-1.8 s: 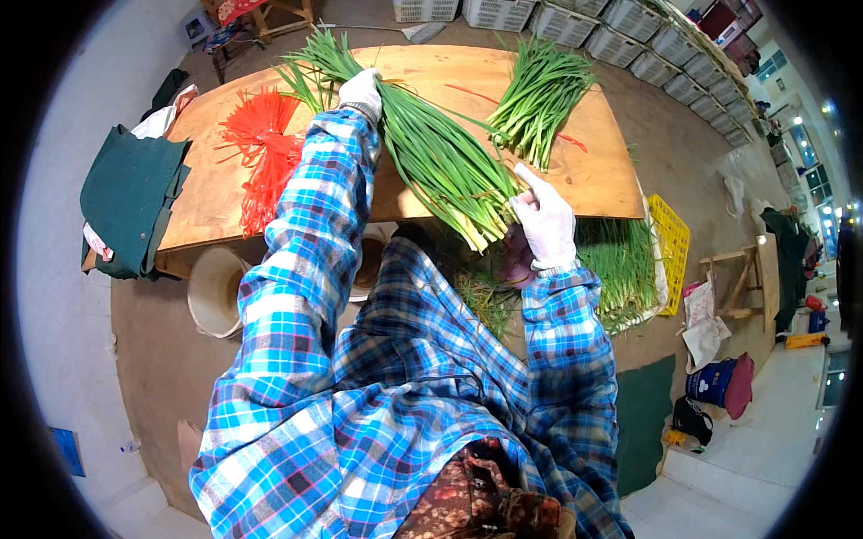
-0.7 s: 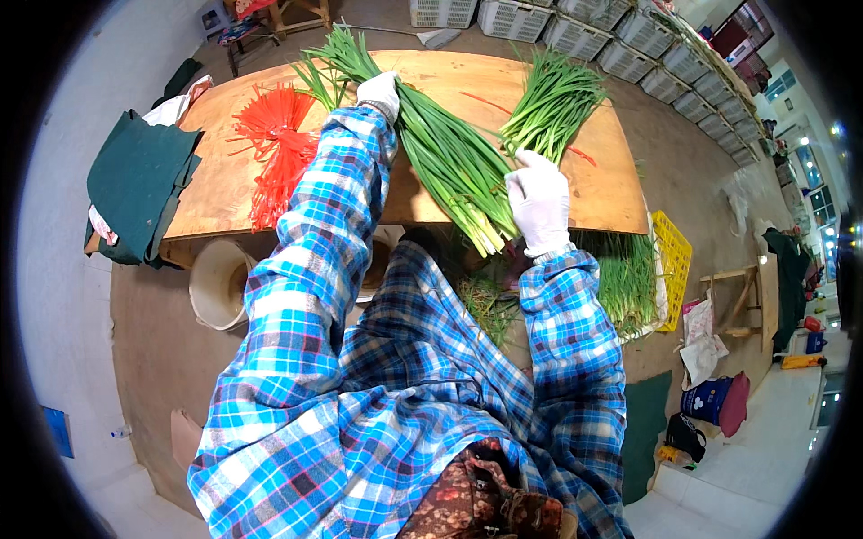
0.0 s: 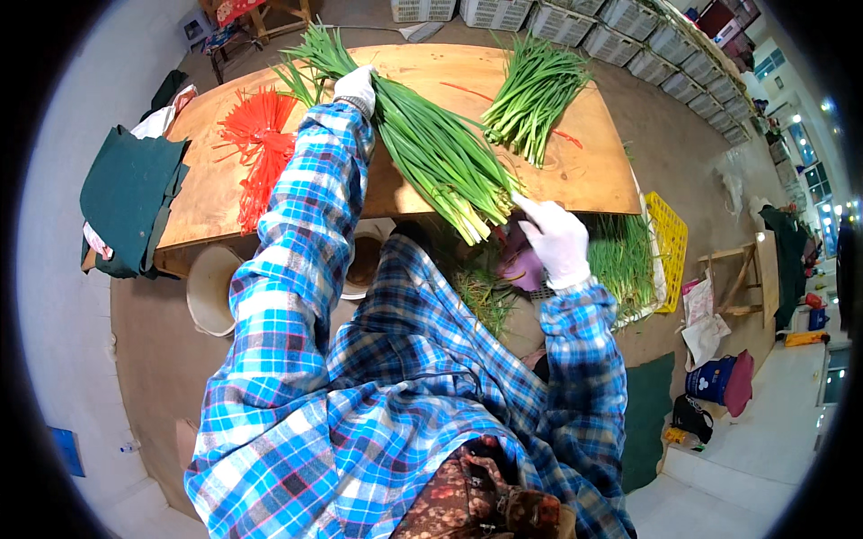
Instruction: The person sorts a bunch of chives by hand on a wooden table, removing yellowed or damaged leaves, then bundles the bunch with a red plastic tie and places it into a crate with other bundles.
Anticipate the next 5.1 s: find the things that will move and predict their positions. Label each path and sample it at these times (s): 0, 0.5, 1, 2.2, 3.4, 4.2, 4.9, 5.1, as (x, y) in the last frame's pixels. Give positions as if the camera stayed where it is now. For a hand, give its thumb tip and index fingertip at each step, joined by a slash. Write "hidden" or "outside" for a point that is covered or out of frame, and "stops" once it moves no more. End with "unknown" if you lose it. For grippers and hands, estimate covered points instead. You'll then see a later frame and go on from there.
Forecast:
bunch of long green chives: (426, 144) (443, 150) (438, 150) (431, 149) (438, 154) (439, 153) (434, 148) (449, 154)
left hand: (375, 84)/(379, 75) (377, 78)/(375, 81) (384, 82)/(382, 85) (379, 83)/(376, 83) (379, 87)/(378, 89) (382, 95)/(384, 92) (373, 83)/(373, 86) (394, 82)/(401, 88)
right hand: (527, 227)/(521, 201) (525, 233)/(527, 228) (556, 229)/(548, 231) (507, 215)/(512, 215) (541, 284)/(538, 292) (500, 269)/(506, 269) (488, 261)/(489, 256) (497, 243)/(497, 253)

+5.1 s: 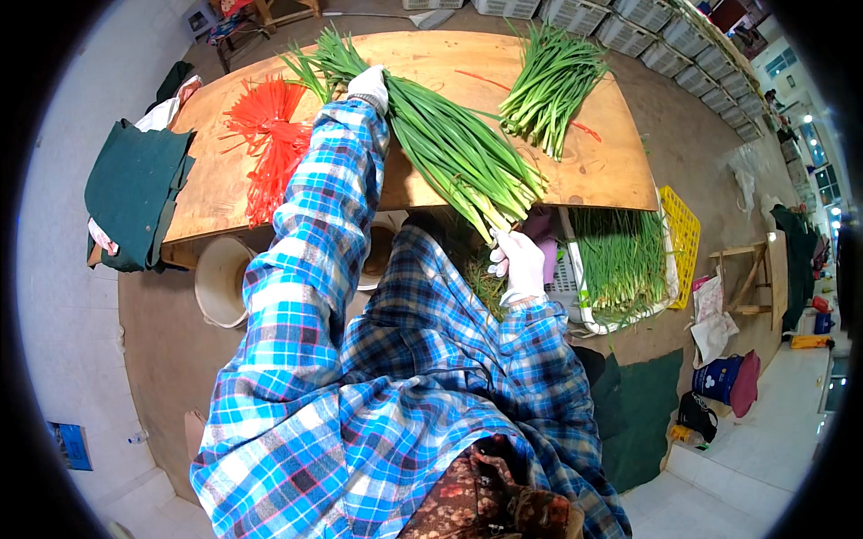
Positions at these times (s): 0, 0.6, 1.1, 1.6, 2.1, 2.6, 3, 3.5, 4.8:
bunch of long green chives: (444, 140) (432, 137) (446, 139) (440, 136) (442, 131) (433, 128) (433, 128) (430, 117) (421, 111)
left hand: (382, 67)/(389, 73) (369, 71)/(369, 75) (386, 86)/(390, 79) (378, 80)/(378, 77) (392, 66)/(391, 64) (380, 37)/(356, 36) (409, 191)/(410, 200) (451, 220)/(455, 229) (418, 219)/(431, 211)
right hand: (498, 232)/(498, 242) (505, 271)/(505, 269) (491, 234)/(491, 233) (494, 246)/(493, 238) (490, 263)/(488, 255) (503, 251)/(497, 239) (508, 232)/(505, 218) (470, 194)/(462, 169) (454, 161)/(457, 164)

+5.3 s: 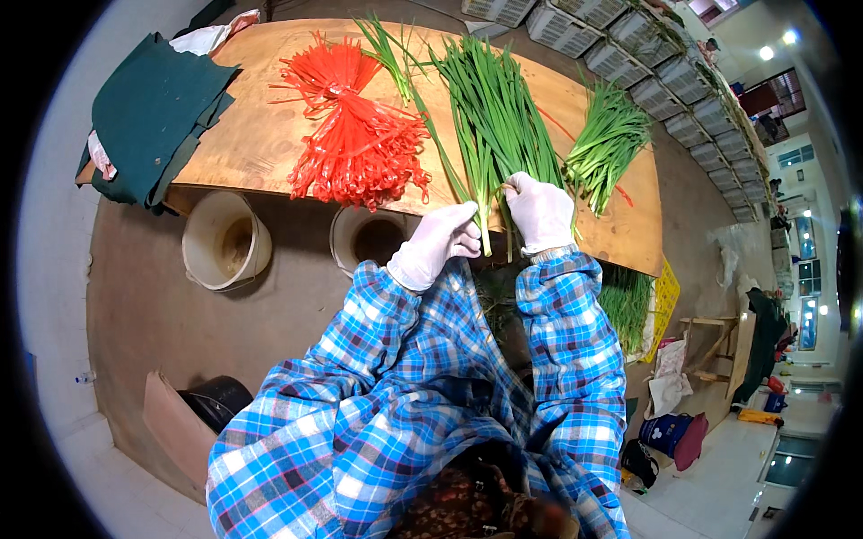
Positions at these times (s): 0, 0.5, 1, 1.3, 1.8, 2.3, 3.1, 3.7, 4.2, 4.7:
bunch of long green chives: (495, 132) (495, 134) (494, 133) (499, 142) (505, 154) (509, 153) (506, 148) (494, 146) (493, 150) (503, 149)
left hand: (471, 205)/(479, 220) (471, 210)/(481, 220) (468, 213)/(478, 222) (467, 213)/(477, 225) (494, 203)/(501, 212) (502, 212)/(504, 217) (490, 221)/(494, 218) (470, 216)/(477, 215) (476, 213)/(477, 208) (476, 221)/(477, 212)
right hand: (503, 184)/(511, 187) (522, 178)/(524, 178) (512, 174)/(515, 174) (627, 200)/(618, 194) (563, 298)/(568, 287) (510, 260)/(508, 264) (520, 229)/(517, 228) (533, 357)/(534, 362) (497, 253)/(510, 229) (503, 230)/(500, 224)

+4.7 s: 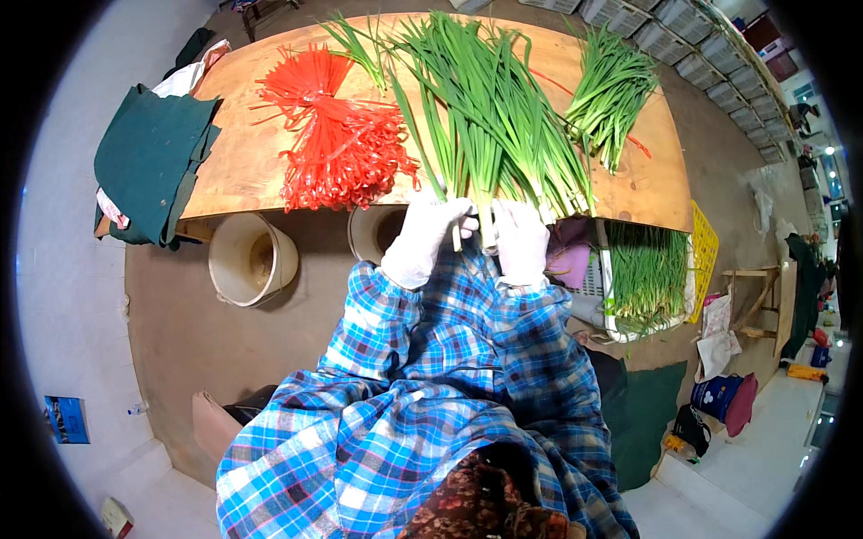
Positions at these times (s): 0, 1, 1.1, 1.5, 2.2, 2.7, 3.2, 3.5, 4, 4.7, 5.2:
bunch of long green chives: (483, 119) (463, 116) (470, 114) (465, 108) (466, 111) (449, 86) (452, 102) (464, 100) (492, 106) stops
left hand: (467, 202)/(469, 191) (451, 191)/(463, 192) (457, 184)/(478, 189) (466, 184)/(486, 188) (461, 181)/(490, 189) (453, 159)/(488, 155) (462, 171)/(484, 170) (473, 168)/(496, 165) (524, 174)/(539, 176) (538, 181)/(539, 187) (536, 184)/(536, 186)
right hand: (500, 206)/(498, 199) (531, 263)/(521, 264) (542, 318)/(542, 294) (519, 177)/(512, 188) (564, 206)/(568, 202) (586, 191)/(596, 189) (573, 178)/(580, 178) (584, 171)/(589, 176) (553, 175)/(555, 183) (536, 199)/(534, 204) (556, 250)/(553, 236)

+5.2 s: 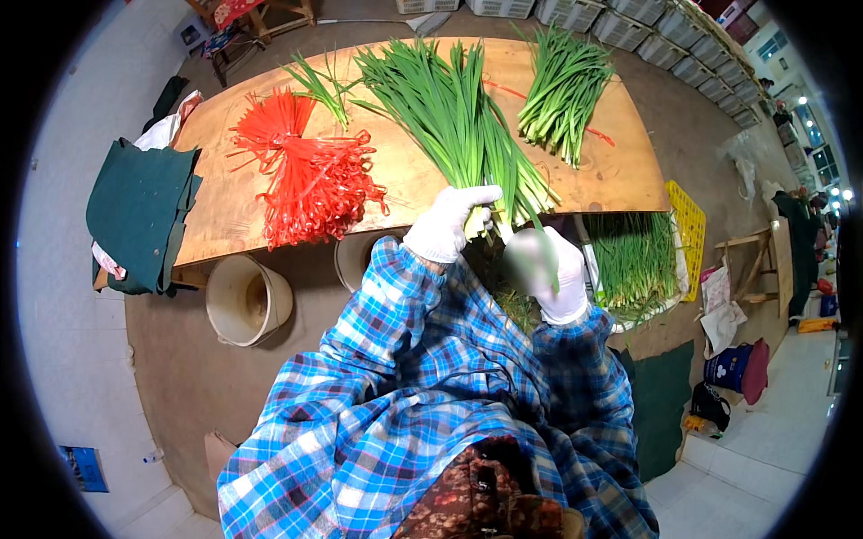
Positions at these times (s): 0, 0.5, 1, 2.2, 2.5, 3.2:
bunch of long green chives: (445, 124) (448, 123) (439, 123) (412, 121) (415, 126) (432, 134)
left hand: (497, 191)/(498, 193) (493, 188)/(493, 192) (487, 190)/(487, 194) (420, 173)/(439, 167) (425, 183)/(441, 178) (471, 191)/(489, 198)
right hand: (520, 250)/(513, 237) (533, 323)/(544, 320) (497, 217)/(505, 213) (507, 209)/(519, 204) (506, 202)/(509, 207) (483, 201)/(484, 218)

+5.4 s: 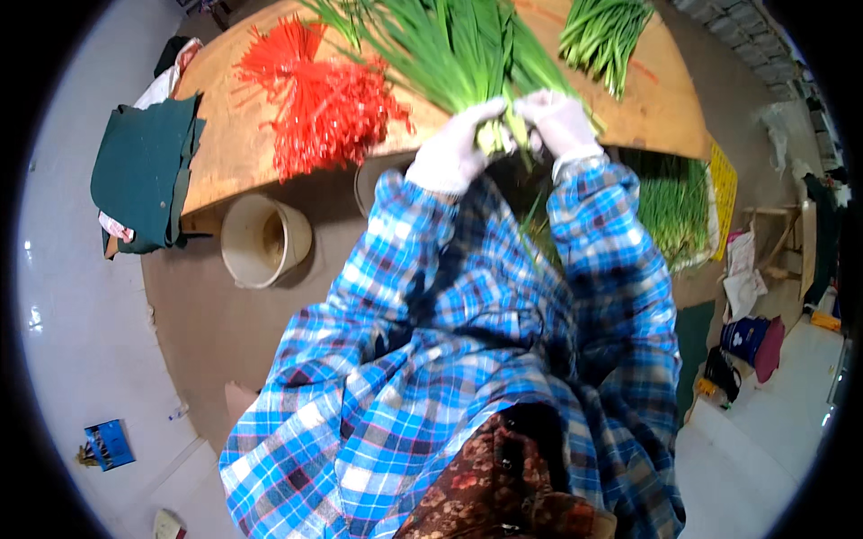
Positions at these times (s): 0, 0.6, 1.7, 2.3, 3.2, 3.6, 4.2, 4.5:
bunch of long green chives: (458, 51) (473, 105) (428, 86) (423, 68) (421, 51) (422, 48) (419, 45) (401, 45)
left hand: (503, 118)/(506, 110) (478, 128)/(492, 102) (456, 103)/(464, 100) (445, 100)/(455, 97) (452, 114)/(467, 113) (458, 120)/(480, 123) (451, 114)/(467, 110) (424, 106)/(447, 101)
right hand: (519, 103)/(518, 107) (531, 101)/(528, 118) (586, 275)/(590, 262) (537, 417)/(533, 389) (566, 346)/(560, 331) (500, 147)/(495, 156) (545, 207)/(543, 183) (530, 147)/(529, 128)

